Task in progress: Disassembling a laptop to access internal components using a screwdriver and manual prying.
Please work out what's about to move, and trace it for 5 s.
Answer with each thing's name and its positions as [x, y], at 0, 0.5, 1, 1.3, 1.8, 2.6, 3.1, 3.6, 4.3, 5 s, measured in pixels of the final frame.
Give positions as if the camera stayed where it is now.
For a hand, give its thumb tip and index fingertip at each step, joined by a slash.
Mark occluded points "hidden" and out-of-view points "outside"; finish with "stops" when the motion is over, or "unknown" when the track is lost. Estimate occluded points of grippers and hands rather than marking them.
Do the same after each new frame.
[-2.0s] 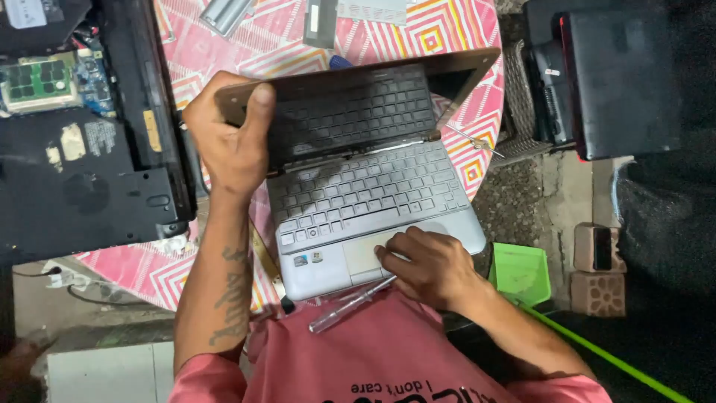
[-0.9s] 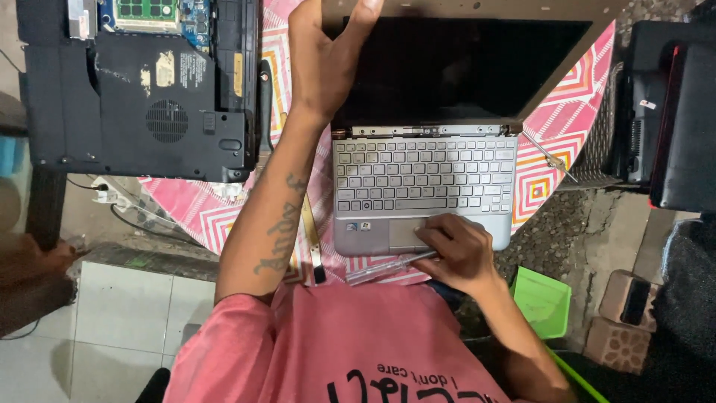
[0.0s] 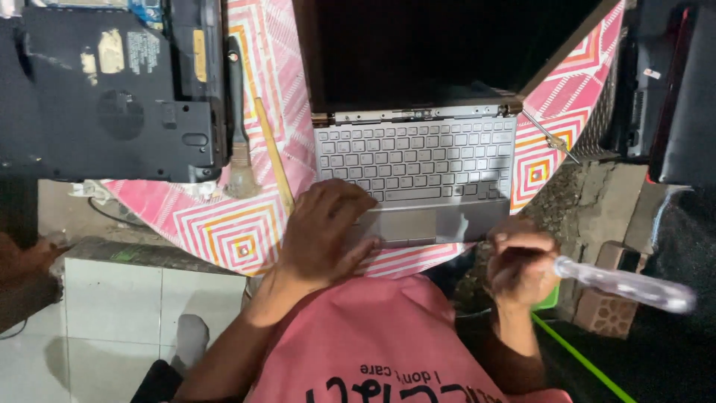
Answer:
clear-handled screwdriver: [587, 274] [510, 287] [485, 286] [488, 292] [476, 291] [571, 287] [565, 269] [556, 262] [519, 280] [498, 276]
silver keyboard grid frame: [414, 163] [414, 163] [414, 163] [414, 163] [414, 163] [425, 167] [511, 216] [31, 75] [135, 100] [135, 100]
left hand: [383, 239]/[377, 203] [397, 221]/[397, 198] [396, 215]/[395, 190] [391, 209]/[393, 190] [391, 211]/[395, 197] [384, 206]/[392, 203] [351, 239]/[352, 239] outside [383, 207]/[376, 188] [379, 195]/[377, 174]
right hand: [550, 263]/[502, 242] [473, 257]/[455, 244] [457, 251]/[445, 243] [449, 249]/[440, 244] [438, 253]/[429, 246] [554, 252]/[533, 233] [527, 232]/[543, 220] [537, 231]/[526, 215] [480, 244]/[468, 239] [458, 240]/[446, 234]

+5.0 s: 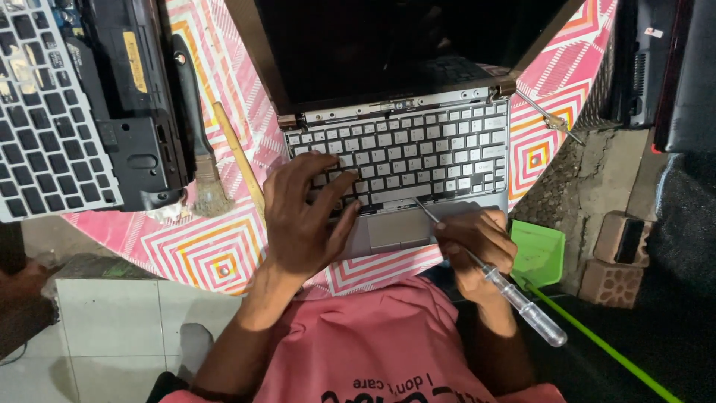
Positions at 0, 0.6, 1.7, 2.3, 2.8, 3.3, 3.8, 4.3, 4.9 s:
silver and brown Toshiba netbook: [397, 112] [397, 112] [397, 112] [397, 112] [397, 112] [397, 112] [395, 130] [394, 132] [396, 126]
clear-handled screwdriver: [493, 275] [481, 281] [474, 287] [470, 291] [490, 294] [503, 289] [528, 274] [535, 260] [538, 256]
netbook keyboard with silver keys: [399, 154] [399, 154] [421, 160] outside [89, 195] stops
left hand: [360, 198]/[356, 175] [362, 203]/[350, 169] [355, 156]/[327, 157] outside outside [371, 272]/[351, 216] [369, 258]/[352, 223] [369, 269]/[351, 231] [368, 286]/[341, 242]
right hand: [449, 240]/[436, 232] [440, 242]/[429, 238] [448, 262]/[434, 239] [449, 259]/[444, 244] [464, 266]/[457, 242] [477, 248]/[472, 229] [516, 241]/[500, 216] [525, 231]/[521, 213] [500, 258]/[545, 217]

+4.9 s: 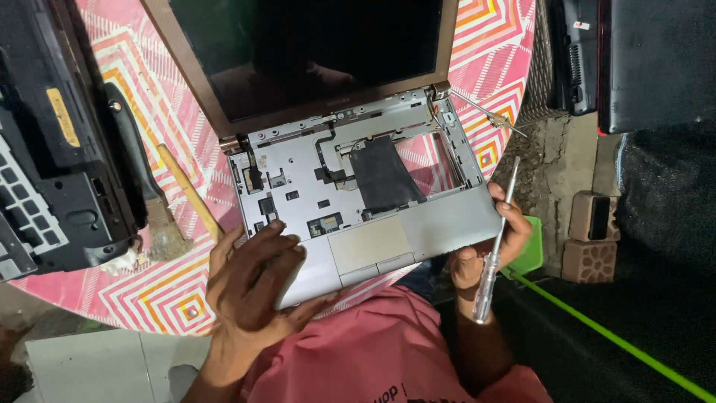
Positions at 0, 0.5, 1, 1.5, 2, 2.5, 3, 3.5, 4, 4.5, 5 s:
silver and brown Toshiba netbook: [345, 137] [346, 135] [345, 136] [341, 135] [344, 136] [345, 134] [339, 138] [336, 134] [336, 135] [338, 133] [330, 137]
clear-handled screwdriver: [496, 246] [490, 247] [485, 249] [492, 247] [489, 245] [489, 246] [488, 243] [480, 245] [479, 248] [480, 245] [475, 247]
left hand: [337, 299]/[304, 259] [339, 297]/[305, 260] [325, 291]/[301, 260] [337, 305]/[305, 264] [328, 306]/[311, 259] [325, 305]/[313, 246] [413, 265]/[411, 197] [448, 255]/[461, 182] [446, 254]/[465, 188] [434, 261]/[460, 192] [438, 260]/[447, 200]
right hand: [461, 253]/[499, 207] [457, 244]/[496, 202] [455, 244]/[487, 209] [463, 238]/[491, 208] [462, 242]/[488, 208] [463, 245]/[487, 210] [463, 243]/[481, 210] [452, 248]/[471, 215] [455, 246]/[470, 214] [450, 250]/[462, 207] [447, 260]/[471, 202]

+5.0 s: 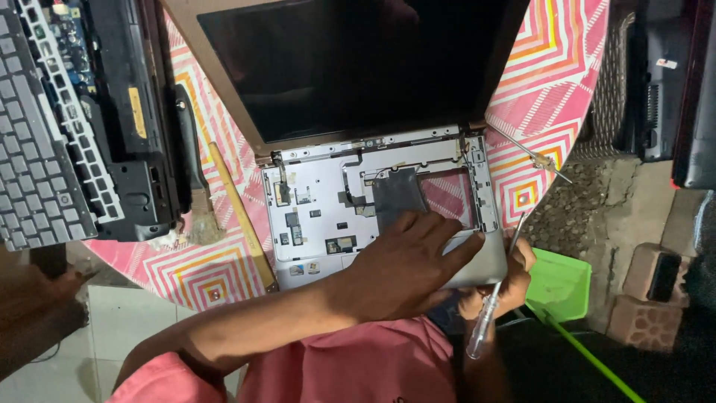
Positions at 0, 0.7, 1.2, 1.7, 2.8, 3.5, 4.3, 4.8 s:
silver and brown Toshiba netbook: [374, 154] [388, 151] [389, 155] [388, 159] [397, 154] [401, 152] [388, 155] [393, 152]
clear-handled screwdriver: [498, 285] [487, 292] [482, 294] [507, 306] [314, 250] [302, 246] [320, 149] [333, 217]
left hand: [456, 292]/[476, 236] [374, 293]/[387, 243] [338, 292]/[329, 250] [309, 265]/[292, 238] [263, 247]/[277, 247] [273, 252]/[273, 250] [267, 250]/[253, 248] [271, 252]/[258, 250]
right hand: [467, 293]/[502, 239] [451, 274]/[492, 253] [449, 272]/[492, 257] [496, 266]/[519, 256] [287, 212]/[283, 208] [282, 208]/[278, 204] [299, 154]/[301, 148] [307, 191]/[310, 181]

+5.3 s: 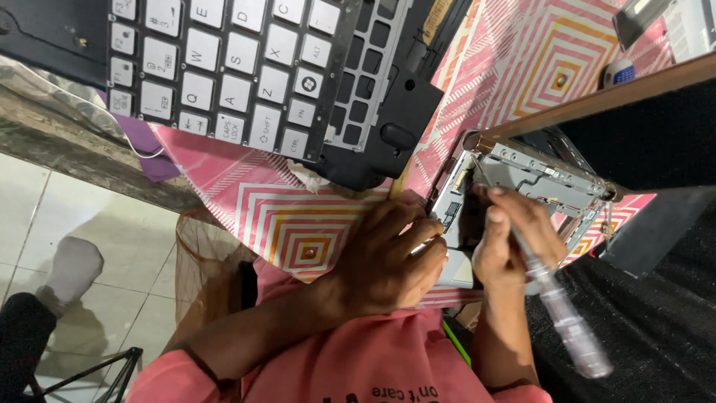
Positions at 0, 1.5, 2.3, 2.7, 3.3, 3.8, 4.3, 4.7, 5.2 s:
silver and brown Toshiba netbook: [535, 179] [510, 156] [510, 166] [523, 168] [527, 171] [553, 171] [574, 166] [587, 160] [581, 174]
clear-handled screwdriver: [535, 266] [595, 301] [556, 308] [553, 315] [584, 330] [606, 334] [628, 333] [640, 337] [627, 301]
left hand: [440, 249]/[438, 243] [101, 327]/[101, 320] [475, 280]/[499, 248] [499, 293]/[510, 256] [531, 309]/[545, 275] [574, 292]/[599, 270] [594, 262]/[610, 285] [623, 258]/[627, 280] [675, 300]/[680, 297]
right hand: [495, 207]/[494, 196] [609, 273]/[608, 264] [564, 276]/[564, 270] [560, 282]/[560, 277] [590, 311]/[596, 300] [611, 316]/[617, 302] [627, 309]/[636, 305] [647, 307]/[650, 305] [634, 274]/[624, 252]

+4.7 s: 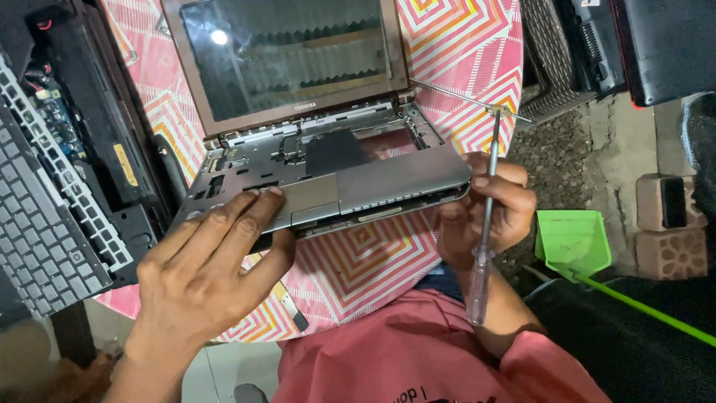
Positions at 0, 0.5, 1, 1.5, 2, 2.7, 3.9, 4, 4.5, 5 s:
silver and brown Toshiba netbook: [313, 132] [287, 158] [274, 143] [264, 145] [263, 131] [268, 73] [268, 47] [267, 49] [287, 63] [282, 63]
clear-handled screwdriver: [486, 229] [492, 191] [434, 179] [416, 186] [424, 188] [459, 178] [434, 183] [434, 178] [443, 159] [447, 159]
left hand: [271, 218]/[272, 235] [208, 254]/[194, 255] [180, 214]/[172, 189] [158, 218]/[147, 196] [162, 150]/[141, 126] [205, 1]/outside outside outside outside [350, 200]/[337, 176]
right hand: [446, 201]/[483, 185] [449, 168]/[438, 152] [382, 175]/[383, 152] [374, 183]/[374, 160] [371, 197]/[373, 157] [404, 171]/[382, 146] [392, 145]/[405, 124] [391, 144]/[407, 122] [403, 126]/[419, 105] [413, 128]/[420, 105]

